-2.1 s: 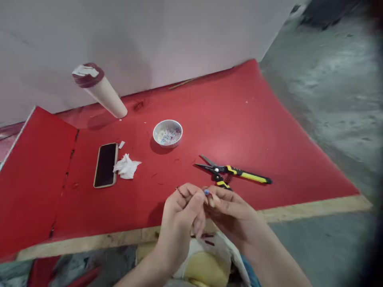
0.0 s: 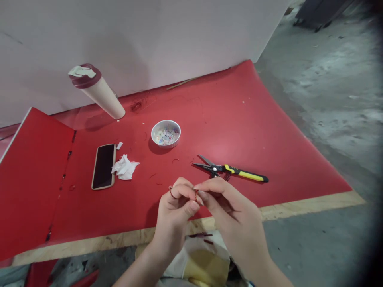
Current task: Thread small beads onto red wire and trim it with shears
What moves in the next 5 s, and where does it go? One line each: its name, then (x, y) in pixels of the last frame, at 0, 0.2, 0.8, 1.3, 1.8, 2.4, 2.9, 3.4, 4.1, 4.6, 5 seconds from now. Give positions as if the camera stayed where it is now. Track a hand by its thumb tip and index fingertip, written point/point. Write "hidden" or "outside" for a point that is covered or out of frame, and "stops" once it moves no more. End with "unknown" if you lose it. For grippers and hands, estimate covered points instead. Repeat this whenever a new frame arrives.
red wire ring with blue bead: (197, 195) (195, 198) (202, 188) (196, 189) (204, 202) (206, 198) (200, 194) (198, 196) (195, 198) (198, 183) (191, 185)
left hand: (201, 201)/(197, 206) (200, 200)/(196, 208) (198, 192)/(196, 198) (194, 192)/(190, 197) (197, 192)/(199, 190) (205, 198)/(203, 201) (195, 189)/(200, 198) (197, 189)/(202, 200) (189, 182)/(196, 197) (191, 183)/(197, 187) (182, 181)/(189, 187)
right hand: (200, 191)/(196, 194) (200, 194)/(195, 199) (208, 182)/(199, 183) (203, 192)/(201, 191) (207, 196)/(206, 200) (211, 192)/(209, 199) (208, 195)/(204, 200) (207, 193)/(204, 199) (205, 198)/(197, 202) (201, 183)/(200, 185) (194, 183)/(192, 182)

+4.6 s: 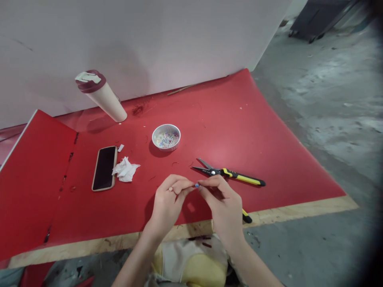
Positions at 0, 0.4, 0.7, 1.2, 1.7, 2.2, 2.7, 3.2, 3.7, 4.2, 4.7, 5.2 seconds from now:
red wire ring with blue bead: (197, 186) (191, 188) (194, 186) (190, 187) (190, 186) (193, 192) (192, 195) (197, 203) (198, 203) (199, 206) (201, 210) (201, 209)
left hand: (191, 186)/(196, 190) (182, 184)/(188, 190) (187, 184)/(192, 187) (188, 186)/(192, 188) (185, 184)/(184, 197) (189, 186)/(189, 201) (190, 189)/(190, 203) (198, 205)/(197, 208) (191, 203)/(194, 208) (195, 206)/(193, 206) (197, 210)/(196, 209) (193, 212)/(197, 215)
right hand: (200, 185)/(199, 188) (193, 186)/(192, 185) (196, 187)/(192, 193) (191, 192)/(194, 201) (190, 191)/(192, 194) (199, 190)/(201, 202) (198, 190)/(198, 202) (203, 197)/(199, 200) (203, 196)/(198, 199) (202, 200)/(192, 197) (205, 208)/(195, 195) (205, 210)/(195, 197)

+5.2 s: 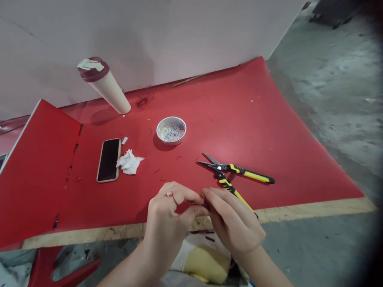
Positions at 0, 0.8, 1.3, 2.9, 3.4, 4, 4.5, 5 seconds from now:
red wire ring with blue bead: (206, 204) (208, 204) (205, 191) (192, 183) (149, 144) (142, 142) (138, 144) (133, 143)
left hand: (198, 206)/(202, 210) (202, 209)/(201, 209) (203, 197)/(204, 188) (186, 185)/(187, 195) (151, 149)/(152, 152) (140, 142)/(143, 141) (137, 141)/(140, 139) (121, 141)/(124, 133)
right hand: (210, 205)/(201, 191) (211, 197)/(202, 195) (209, 188)/(207, 193) (193, 190)/(196, 193) unknown

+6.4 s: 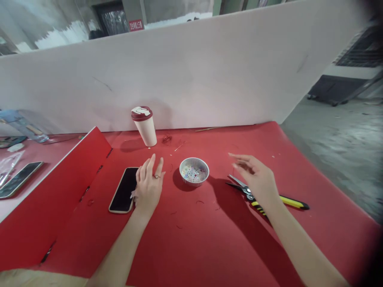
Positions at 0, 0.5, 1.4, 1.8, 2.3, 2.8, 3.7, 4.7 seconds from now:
long thin red wire: (233, 159) (221, 192) (225, 195) (233, 207) (244, 177) (265, 208) (228, 208) (202, 216)
left hand: (162, 173)/(163, 161) (213, 198)/(214, 188) (217, 212)/(218, 224) (229, 235)/(235, 249) (235, 241)/(237, 212) (183, 194)/(185, 196) (217, 207)/(226, 200) (190, 213)/(186, 223)
right hand: (235, 163)/(232, 156) (230, 185)/(231, 182) (233, 181)/(235, 180) (236, 179)/(238, 178) (247, 176)/(245, 171) (252, 178)/(250, 177) (228, 211)/(215, 211) (213, 215)/(216, 225)

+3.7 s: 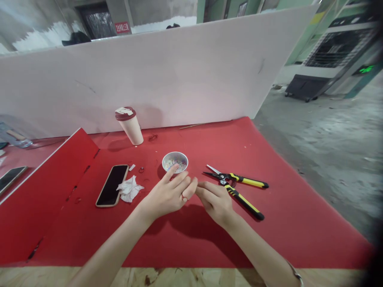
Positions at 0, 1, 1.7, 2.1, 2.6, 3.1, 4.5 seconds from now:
long thin red wire: (196, 190) (178, 200) (152, 219) (154, 219) stops
black smartphone in beige case: (113, 185) (113, 185) (116, 179) (122, 175) (122, 175) (121, 181) (120, 180)
left hand: (186, 189)/(195, 183) (167, 198)/(164, 208) (127, 177)/(109, 175) (132, 171)/(115, 169) (131, 172)/(117, 168) (124, 177)/(110, 175) (125, 191)/(114, 181)
right hand: (198, 193)/(187, 194) (186, 198)/(189, 206) (182, 203)/(185, 209) (182, 202)/(185, 208) (182, 201)/(184, 206) stops

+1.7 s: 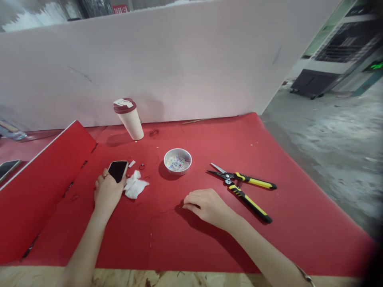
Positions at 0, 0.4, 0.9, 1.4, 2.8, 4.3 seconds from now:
black smartphone in beige case: (114, 176) (120, 172) (121, 172) (119, 177) stops
left hand: (126, 174)/(107, 171) (131, 168)/(113, 165) (131, 168)/(115, 164) (123, 174)/(108, 171) (124, 189)/(113, 178) (118, 248)/(112, 232)

